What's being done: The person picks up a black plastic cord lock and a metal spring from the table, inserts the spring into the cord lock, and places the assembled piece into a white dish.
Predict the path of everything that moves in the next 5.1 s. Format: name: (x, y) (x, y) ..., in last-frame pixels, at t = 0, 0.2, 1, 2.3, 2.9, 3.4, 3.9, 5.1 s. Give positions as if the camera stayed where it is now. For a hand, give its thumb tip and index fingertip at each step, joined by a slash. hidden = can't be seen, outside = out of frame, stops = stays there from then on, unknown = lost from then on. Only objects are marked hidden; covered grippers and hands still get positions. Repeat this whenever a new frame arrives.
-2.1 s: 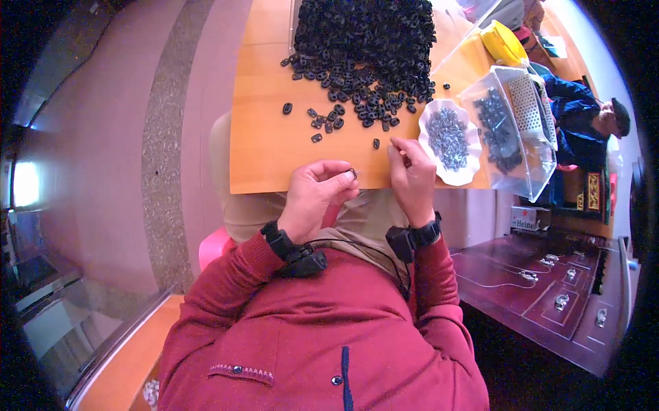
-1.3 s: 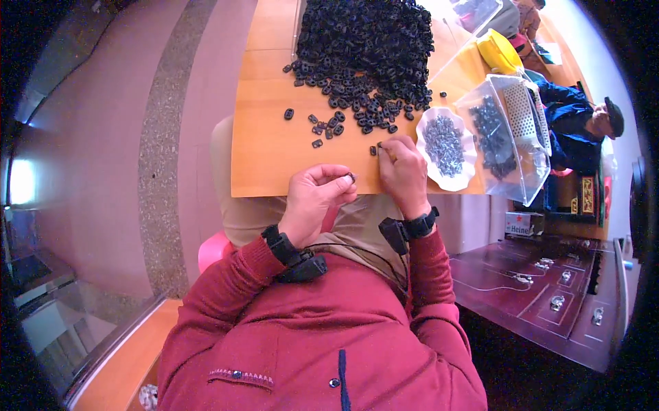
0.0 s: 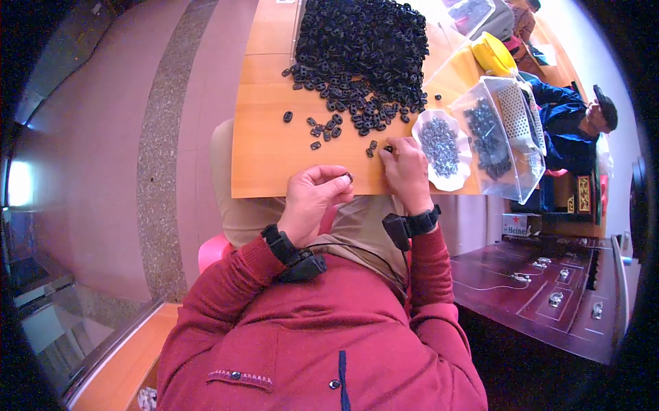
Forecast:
black oval cord lock shell: (389, 149) (388, 154) (376, 168) (353, 178) (353, 176) (358, 174) (359, 173) (355, 177)
right hand: (387, 149)/(391, 144) (386, 155)/(390, 152) (376, 176)/(373, 164) (358, 188)/(353, 175) (355, 187)/(357, 175) (361, 183)/(359, 173) stops

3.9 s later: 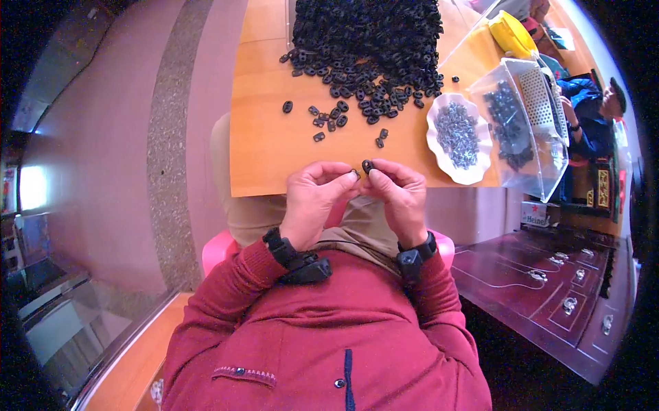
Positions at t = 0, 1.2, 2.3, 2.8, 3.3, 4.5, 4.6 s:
black cord lock plunger with spring: (355, 174) (358, 175) (359, 176) (363, 176) (367, 181) (370, 189) (371, 189)
black oval cord lock shell: (368, 166) (363, 171) (362, 173) (364, 174) (368, 180) (373, 190) (373, 190)
left hand: (350, 175)/(348, 169) (352, 176)/(353, 171) (353, 176)/(354, 171) (357, 178)/(358, 173) (362, 187)/(365, 179) (365, 186)/(369, 183) (365, 185)/(369, 183)
right hand: (374, 174)/(370, 163) (373, 177)/(367, 167) (371, 179)/(365, 169) (373, 181)/(366, 170) (377, 186)/(372, 180) (370, 198)/(375, 183) (371, 198)/(376, 184)

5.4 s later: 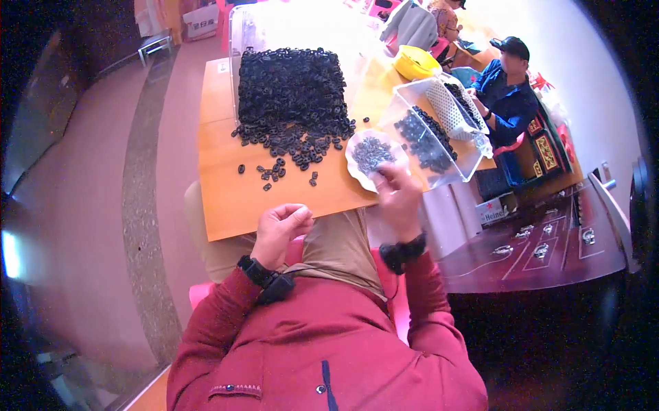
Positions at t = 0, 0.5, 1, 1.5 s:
small black cord lock plunger: (312, 183) (312, 183) (311, 182) (312, 212)
right hand: (374, 176)/(380, 168) (390, 149)/(392, 141) (320, 195)/(320, 185) (321, 220)/(320, 213)

